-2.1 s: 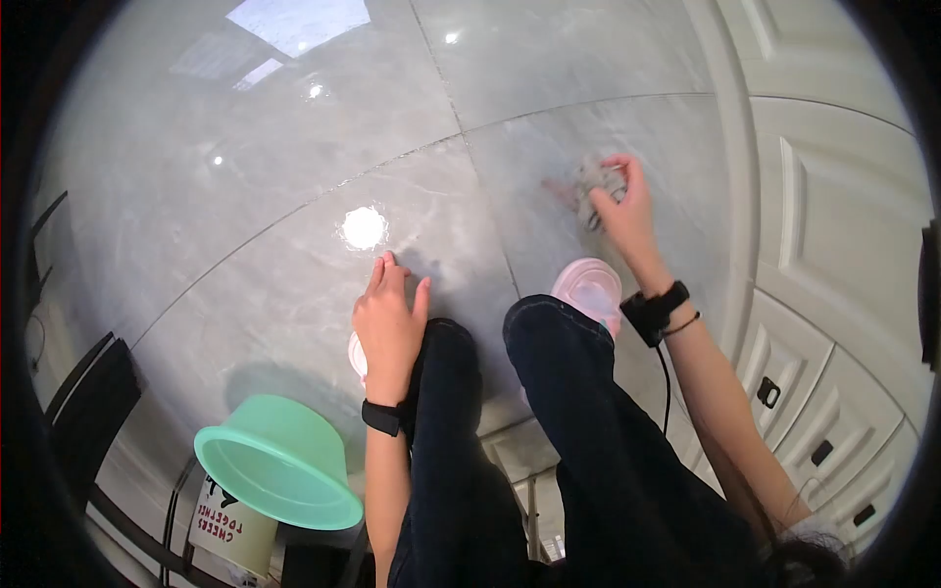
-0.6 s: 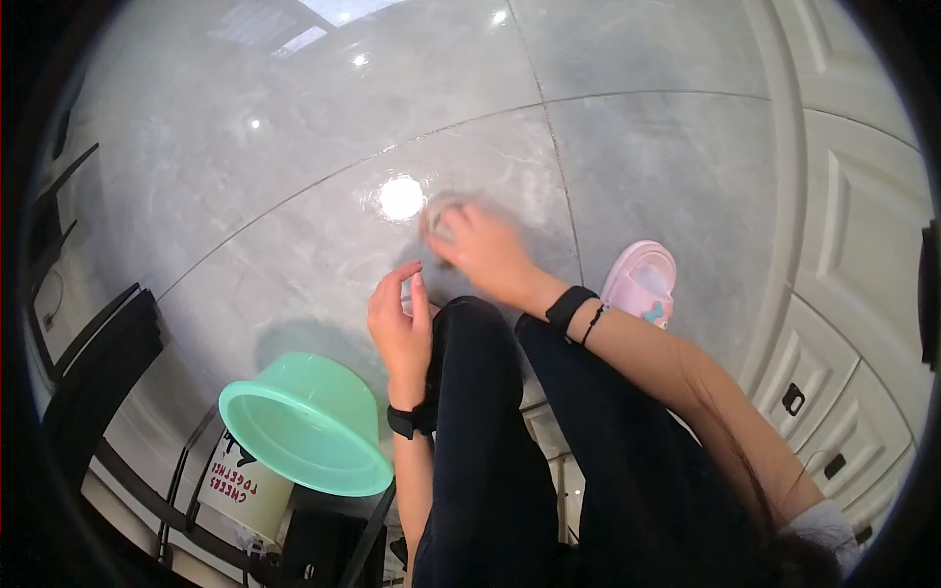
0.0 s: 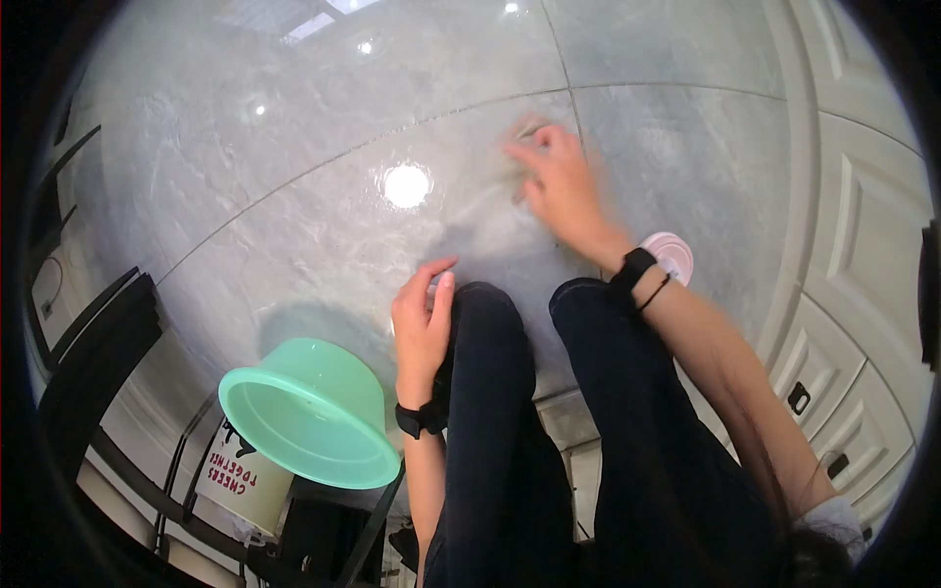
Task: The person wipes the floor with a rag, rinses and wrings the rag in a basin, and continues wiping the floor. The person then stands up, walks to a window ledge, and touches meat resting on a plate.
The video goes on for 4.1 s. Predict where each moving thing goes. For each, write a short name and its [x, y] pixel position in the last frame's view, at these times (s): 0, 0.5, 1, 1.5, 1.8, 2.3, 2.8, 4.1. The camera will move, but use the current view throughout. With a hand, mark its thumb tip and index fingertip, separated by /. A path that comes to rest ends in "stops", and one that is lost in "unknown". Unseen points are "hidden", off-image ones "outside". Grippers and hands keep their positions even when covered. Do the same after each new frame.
gray crumpled rag: [528, 154] [527, 257] [523, 269] [526, 255] [532, 244] stops
left hand: [447, 276]/[449, 261] [473, 288]/[474, 275] [441, 295]/[441, 309] [436, 297]/[440, 308] [408, 350]/[406, 337] [523, 538]/[512, 524] [537, 576]/[532, 568] unknown
right hand: [531, 180]/[507, 160] [540, 278]/[530, 274] [529, 288]/[508, 278] [541, 280]/[505, 267] [590, 281]/[567, 254] [711, 457]/[711, 446] [715, 485]/[713, 478] unknown

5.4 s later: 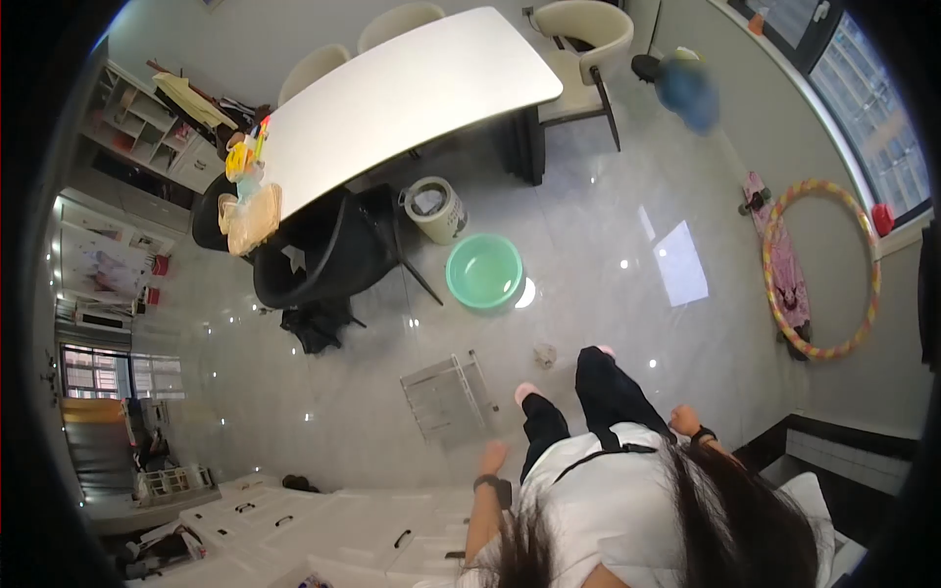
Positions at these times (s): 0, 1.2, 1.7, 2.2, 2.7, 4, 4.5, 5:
left hand: [511, 444]/[503, 448] [646, 460]/[648, 456] [660, 457]/[660, 457] [693, 437]/[694, 440] [716, 432]/[717, 429] [752, 440]/[752, 440] [739, 434]/[738, 434] [740, 359]/[739, 362]
right hand: [668, 422]/[673, 420] [732, 358]/[734, 359] [747, 358]/[748, 357] [775, 301]/[777, 304] [790, 323]/[790, 323] [789, 311]/[790, 310] [793, 306]/[790, 303] [781, 228]/[778, 228]

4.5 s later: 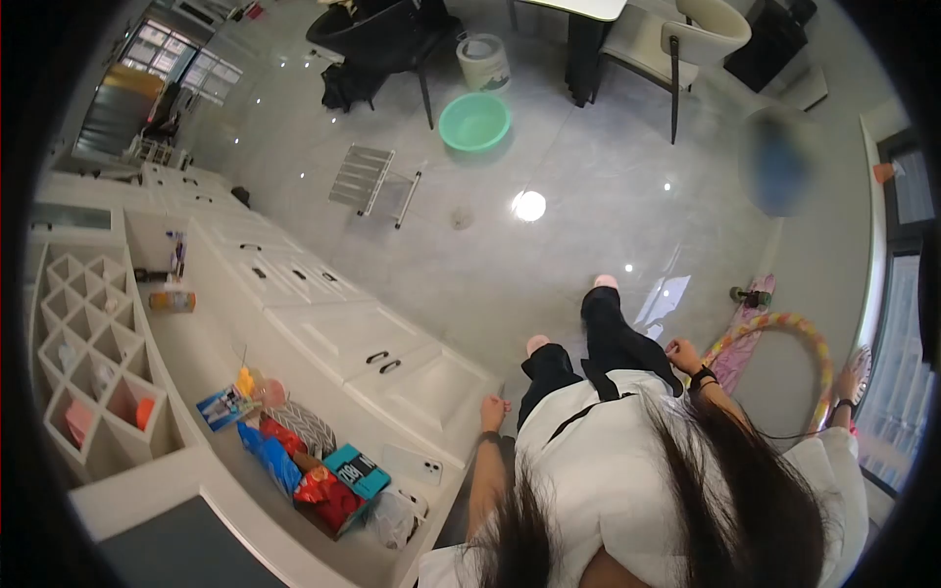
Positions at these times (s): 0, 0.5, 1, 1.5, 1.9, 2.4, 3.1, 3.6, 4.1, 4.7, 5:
left hand: [500, 396]/[499, 397] [556, 321]/[554, 325] [594, 253]/[590, 257] [656, 246]/[651, 249] [724, 263]/[716, 267] [768, 237]/[763, 238] [790, 250]/[786, 252] [801, 268]/[796, 268] [844, 317]/[841, 315] [860, 350]/[857, 347] [860, 351]/[857, 347]
right hand: [666, 356]/[667, 352] [726, 286]/[723, 284] [737, 336]/[734, 339] [749, 365]/[745, 365] [770, 392]/[768, 392] [801, 384]/[798, 382] [852, 388]/[848, 384] [857, 398]/[859, 396] [857, 397]/[862, 389] [862, 383]/[860, 391] [861, 383]/[858, 389]

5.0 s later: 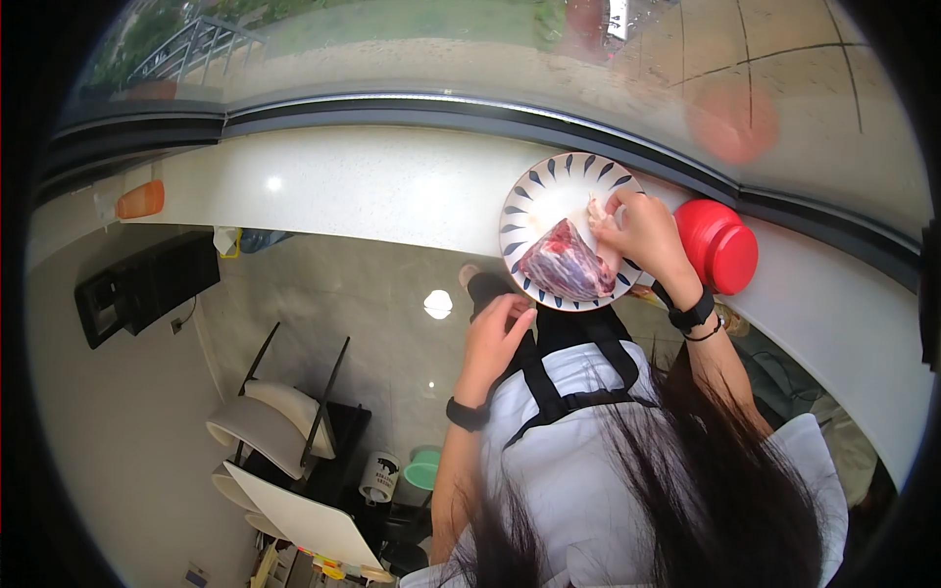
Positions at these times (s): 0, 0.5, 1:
pale raw chicken foot: [603, 232] [612, 250] [613, 253]
right hand: [601, 231]/[614, 217] [606, 236]/[619, 237] [610, 240]/[620, 241]

